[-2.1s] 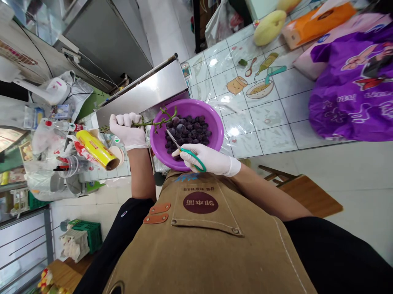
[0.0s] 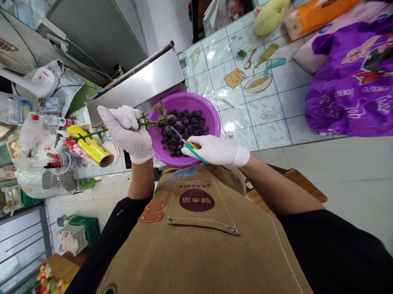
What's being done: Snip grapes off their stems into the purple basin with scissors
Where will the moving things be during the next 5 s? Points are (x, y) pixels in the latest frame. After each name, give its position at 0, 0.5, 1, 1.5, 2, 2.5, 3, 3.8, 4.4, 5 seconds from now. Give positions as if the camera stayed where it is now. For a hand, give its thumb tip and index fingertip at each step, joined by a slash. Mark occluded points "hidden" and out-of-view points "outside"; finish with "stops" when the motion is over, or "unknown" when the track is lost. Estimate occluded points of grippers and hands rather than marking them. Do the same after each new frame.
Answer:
green and yellow scissors: (189, 146) (185, 146) (184, 144) (183, 144) (191, 147) (206, 131) (188, 128) (130, 182) (157, 185) (224, 119)
green grape stem with a few grapes: (138, 123) (142, 131) (142, 129) (144, 132) (141, 131) (139, 133) (134, 148) (77, 218) (93, 170) (133, 151)
left hand: (91, 107)/(120, 130) (93, 128)/(131, 132) (90, 115)/(127, 133) (96, 114)/(123, 134) (63, 131)/(106, 138) (64, 135)/(102, 140) (60, 145)/(96, 156) outside/(34, 271) (33, 183)/(58, 192) (55, 176)/(90, 182)
right hand: (177, 151)/(192, 153) (174, 150)/(188, 149) (174, 148)/(186, 148) (177, 148)/(183, 147) (182, 154)/(186, 156) (189, 137)/(193, 136) (170, 145)/(176, 131) (118, 188)/(125, 176) (149, 193)/(150, 179) (195, 141)/(201, 119)

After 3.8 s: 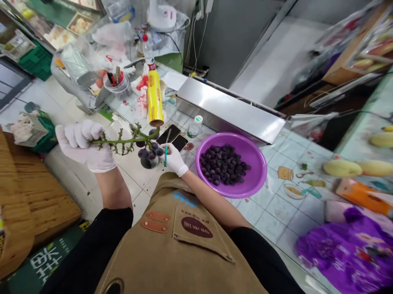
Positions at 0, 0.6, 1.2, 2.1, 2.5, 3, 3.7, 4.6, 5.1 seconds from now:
green and yellow scissors: (166, 155) (234, 195) (323, 210) (287, 196) (271, 190) (278, 203) (260, 192) (244, 195) (240, 194)
green grape stem with a few grapes: (124, 142) (180, 130) (242, 160) (204, 149) (190, 145) (228, 147) (220, 146) (217, 149) (218, 150)
left hand: (45, 123)/(74, 147) (141, 92)/(147, 118) (196, 122)/(212, 151) unknown
right hand: (156, 151)/(164, 147) (237, 198)/(213, 180) (293, 201)/(297, 189) unknown

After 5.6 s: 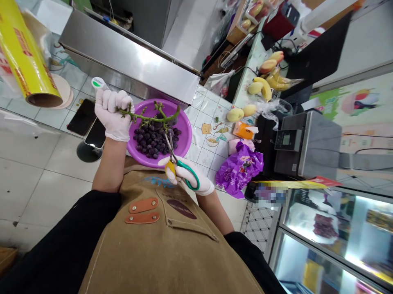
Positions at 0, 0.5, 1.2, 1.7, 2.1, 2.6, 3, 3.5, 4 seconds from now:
green and yellow scissors: (176, 163) (181, 163) (184, 166) (180, 164) (177, 162) (177, 159) (176, 157) (175, 157) (171, 160)
green grape stem with a few grapes: (146, 118) (140, 123) (138, 128) (137, 128) (139, 124) (144, 119) (142, 121) stops
left hand: (96, 87)/(104, 109) (85, 82)/(98, 108) (88, 84)/(104, 107) (85, 87)/(104, 107) (96, 83)/(108, 107) (99, 81)/(106, 104) (98, 80)/(104, 104) (100, 79)/(104, 104) (106, 81)/(108, 104)
right hand: (174, 167)/(160, 165) (189, 161)/(165, 171) (185, 153)/(180, 172) (178, 151)/(171, 166) (171, 154)/(168, 164) (172, 162)/(163, 159) (172, 163)/(165, 161) (171, 163)/(164, 163) (161, 167)/(167, 169)

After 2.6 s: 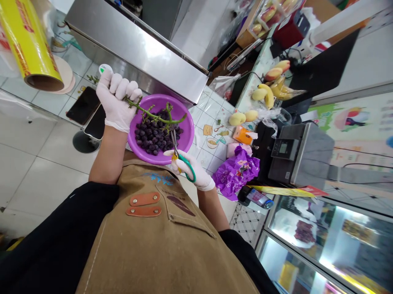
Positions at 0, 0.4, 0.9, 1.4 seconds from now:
right hand: (174, 160)/(165, 156) (174, 161)/(166, 158) (173, 161)/(166, 160) (162, 164)/(168, 166)

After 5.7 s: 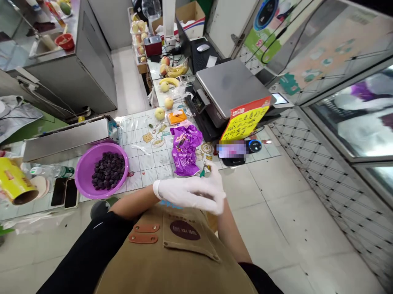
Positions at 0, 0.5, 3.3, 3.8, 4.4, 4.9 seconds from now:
green and yellow scissors: (205, 167) (203, 165) hidden (189, 154) (211, 137) (131, 148)
full bunch of dark grapes: hidden hidden (150, 156) (129, 162) (85, 174) (55, 183)
purple plastic bag: (185, 149) (185, 149) (159, 154) (158, 165) (184, 155) (182, 159)
left hand: (215, 211)/(207, 213) (185, 174)/(185, 172) (152, 145)/(151, 145) (142, 157)/(145, 155) (62, 160)/(75, 157) (29, 160)/(42, 157)

